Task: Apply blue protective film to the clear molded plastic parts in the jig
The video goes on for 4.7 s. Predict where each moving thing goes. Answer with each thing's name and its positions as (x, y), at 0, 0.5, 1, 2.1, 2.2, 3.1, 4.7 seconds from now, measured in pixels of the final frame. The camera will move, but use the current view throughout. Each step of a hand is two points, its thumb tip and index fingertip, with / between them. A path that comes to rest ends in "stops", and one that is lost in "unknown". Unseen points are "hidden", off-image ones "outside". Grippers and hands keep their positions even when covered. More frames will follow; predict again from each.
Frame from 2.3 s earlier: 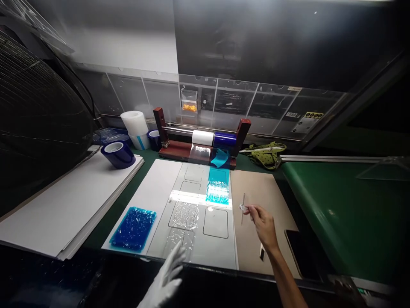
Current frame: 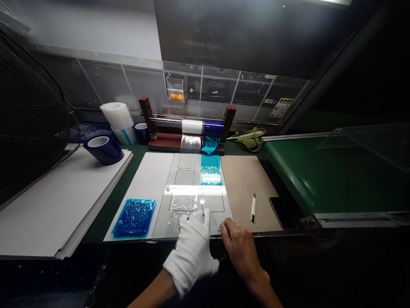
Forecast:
clear molded plastic part: (213, 237) (216, 236) hidden (215, 229) (219, 229) (240, 244) (242, 256)
slim utility knife: (253, 207) (253, 207) (253, 207) (241, 223) (240, 228) (242, 235) (245, 270)
left hand: (213, 257)/(208, 212) (221, 255)/(223, 210) unknown

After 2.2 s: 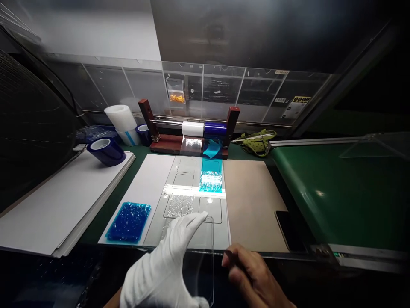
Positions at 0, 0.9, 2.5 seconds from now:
clear molded plastic part: (199, 259) (218, 287) (217, 305)
slim utility knife: (231, 254) (236, 263) outside
left hand: outside/(202, 215) outside/(235, 232) outside/(233, 249)
right hand: (230, 277)/(223, 268) outside/(236, 295) outside

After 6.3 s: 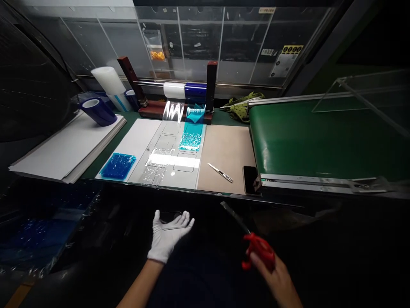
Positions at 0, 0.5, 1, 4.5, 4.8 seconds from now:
clear molded plastic part: (172, 219) (127, 219) (131, 208) (165, 137) (165, 137)
red long-nosed lighter: (255, 244) (281, 217) hidden hidden hidden
blue protective film strip: (192, 137) (192, 137) (192, 137) (193, 131) (186, 144)
left hand: (162, 210)/(182, 213) (98, 223)/(148, 207) (110, 207)/(135, 194) unknown
right hand: (254, 258)/(254, 249) (285, 209)/(282, 209) unknown

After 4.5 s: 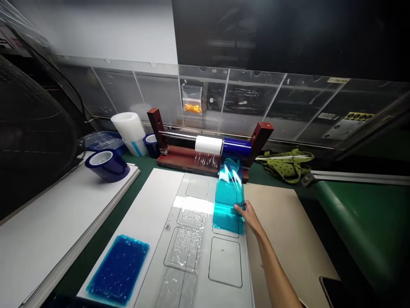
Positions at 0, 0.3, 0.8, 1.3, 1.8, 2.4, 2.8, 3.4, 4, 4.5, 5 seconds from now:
clear molded plastic part: (177, 289) (177, 289) (177, 289) (177, 289) (177, 289) (177, 289) (177, 289) (177, 289) (175, 295) (172, 289) (224, 241)
slim utility knife: (292, 297) (292, 297) (292, 297) (282, 284) (241, 290) (190, 266) (224, 277) outside outside outside outside
blue protective film strip: (229, 198) (228, 229) (228, 251) (227, 248) (224, 248) stops
right hand: (235, 204)/(238, 205) (234, 250)/(238, 237) outside/(239, 296) (280, 280)/(280, 275) (233, 281)/(228, 273) (181, 261)/(180, 265) (214, 271)/(212, 278) outside outside outside outside

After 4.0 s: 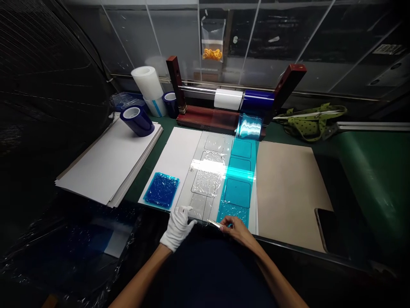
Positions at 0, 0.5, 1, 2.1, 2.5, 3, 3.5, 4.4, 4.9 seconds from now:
clear molded plastic part: (200, 208) (199, 201) (237, 179) (236, 185) stops
clear molded plastic part: (206, 182) (206, 182) (206, 182) (206, 182) (206, 182) (206, 182) (206, 182) (211, 162) (240, 150)
slim utility knife: (221, 226) (233, 220) (275, 237) (225, 172) (215, 165) (241, 176) (233, 202) (239, 200) (265, 233)
left hand: (193, 218)/(191, 209) (192, 201)/(194, 202) (241, 177)/(234, 178) (188, 177)/(198, 171) (188, 176)/(198, 171) (188, 174)/(191, 170) (198, 195)/(197, 189) (205, 164)/(203, 165) (241, 148)/(236, 149)
right hand: (221, 228)/(221, 229) (233, 223)/(233, 225) (275, 241)/(272, 241) (218, 172)/(217, 176) (213, 166)/(212, 170) (236, 175)/(236, 179) (230, 199)/(229, 201) (237, 201)/(237, 204) (263, 233)/(259, 238)

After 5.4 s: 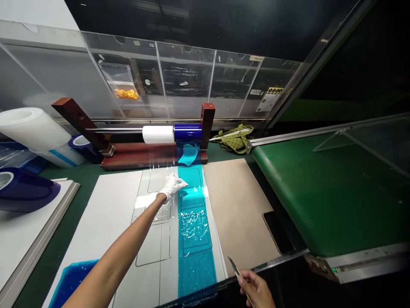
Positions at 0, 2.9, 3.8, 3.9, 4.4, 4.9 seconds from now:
clear molded plastic part: (190, 187) (191, 196) stops
slim utility knife: (238, 274) (248, 247) (226, 259) (228, 256) (215, 213) (208, 204)
blue protective film strip: (194, 228) (195, 221) (195, 204) stops
left hand: (187, 182)/(181, 182) outside outside outside (191, 233)/(181, 218) (187, 230)/(180, 217)
right hand: (237, 276)/(241, 284) (239, 246)/(240, 247) (220, 261)/(222, 259) (221, 257)/(222, 256) (204, 212)/(205, 214) (200, 204)/(201, 208)

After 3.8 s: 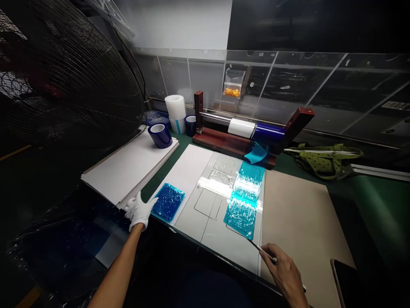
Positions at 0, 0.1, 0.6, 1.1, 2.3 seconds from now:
clear molded plastic part: (240, 217) (240, 217) (240, 217) (240, 217) (242, 228)
slim utility knife: (268, 255) (271, 254) (269, 213) (262, 203) (263, 240)
left hand: (157, 197)/(141, 192) (158, 194)/(138, 188) (238, 214)/(233, 199) (235, 210)/(231, 198) (235, 240)/(238, 212)
right hand: (262, 251)/(261, 253) (264, 247)/(263, 251) (257, 205)/(257, 207) (254, 197)/(253, 201) (253, 226)/(252, 232)

